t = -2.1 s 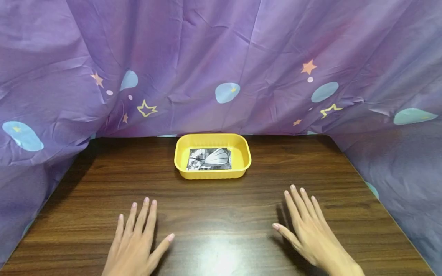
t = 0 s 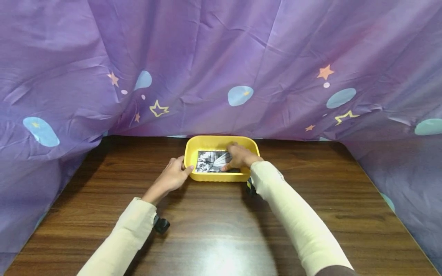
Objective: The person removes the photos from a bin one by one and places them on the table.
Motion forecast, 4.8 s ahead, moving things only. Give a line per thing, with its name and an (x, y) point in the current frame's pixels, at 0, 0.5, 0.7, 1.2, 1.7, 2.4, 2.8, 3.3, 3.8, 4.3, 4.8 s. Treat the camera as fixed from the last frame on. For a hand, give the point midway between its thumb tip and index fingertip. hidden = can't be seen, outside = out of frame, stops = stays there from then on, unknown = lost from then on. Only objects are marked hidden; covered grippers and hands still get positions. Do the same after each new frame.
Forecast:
black-and-white photo of a wide gown: (218, 162) (219, 158) (218, 159) (219, 157) (232, 149) (276, 150) (284, 155) (277, 167) (277, 170) stops
right hand: (230, 161) (233, 157) (234, 154) (240, 147) (253, 141) (297, 150) (302, 161) (293, 171) (292, 179) (291, 181) (286, 158)

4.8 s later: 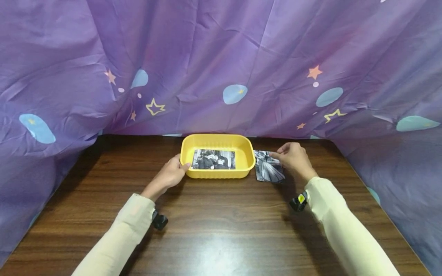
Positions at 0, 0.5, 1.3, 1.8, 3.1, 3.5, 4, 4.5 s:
black-and-white photo of a dark-clothed couple: (214, 159) (214, 159) (213, 159) (214, 157) (232, 155) (230, 181) (230, 198) (229, 202)
right hand: (279, 155) (247, 144) (229, 163) (231, 156) (252, 147) (249, 170) (248, 187) (247, 190)

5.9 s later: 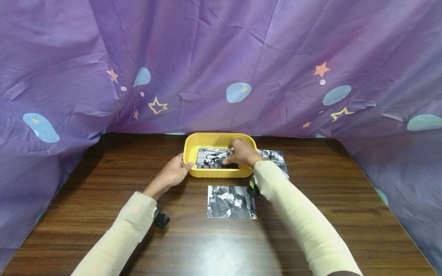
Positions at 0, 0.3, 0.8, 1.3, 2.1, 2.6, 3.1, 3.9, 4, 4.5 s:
black-and-white portrait photo of a couple: (217, 158) (216, 158) (218, 154) (220, 154) (242, 149) (272, 151) (298, 158) (305, 167) stops
right hand: (232, 155) (229, 157) (235, 154) (240, 144) (264, 141) (293, 146) (317, 160) (322, 175) stops

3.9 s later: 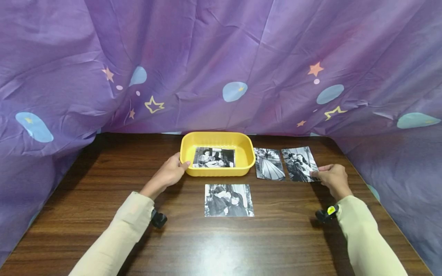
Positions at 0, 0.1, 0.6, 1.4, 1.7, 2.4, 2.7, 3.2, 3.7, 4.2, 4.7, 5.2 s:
black-and-white photo of seated people: (214, 157) (214, 157) (214, 157) (214, 157) (214, 157) (214, 157) (214, 157) (215, 156) (216, 154) (220, 151) (224, 146) (239, 145)
right hand: (317, 172) (317, 174) (317, 174) (288, 146) (262, 139) (231, 159) (230, 163) (232, 157) (233, 150) (238, 141) (245, 137) (259, 136)

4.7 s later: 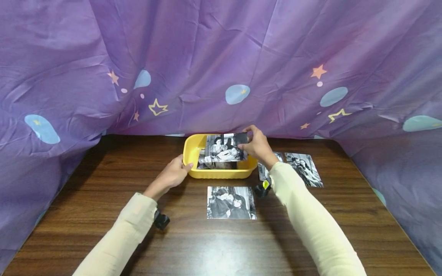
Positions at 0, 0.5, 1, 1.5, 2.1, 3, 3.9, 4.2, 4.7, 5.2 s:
black-and-white photo of seated people: (227, 148) (241, 147) (267, 157) (285, 178) (286, 199) (284, 203) stops
right hand: (247, 139) (262, 139) (287, 149) (304, 169) (303, 188) (302, 195) (260, 147) (240, 150) (234, 164) (235, 162)

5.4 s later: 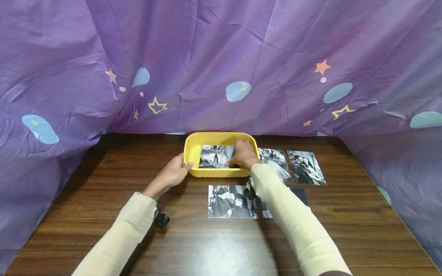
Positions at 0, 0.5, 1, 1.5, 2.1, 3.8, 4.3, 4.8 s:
black-and-white photo of a standing figure: (219, 156) (219, 154) (223, 150) (241, 142) (289, 157) (336, 206) stops
right hand: (237, 155) (239, 146) (242, 140) (262, 133) (310, 147) (353, 199) (349, 190) (297, 152)

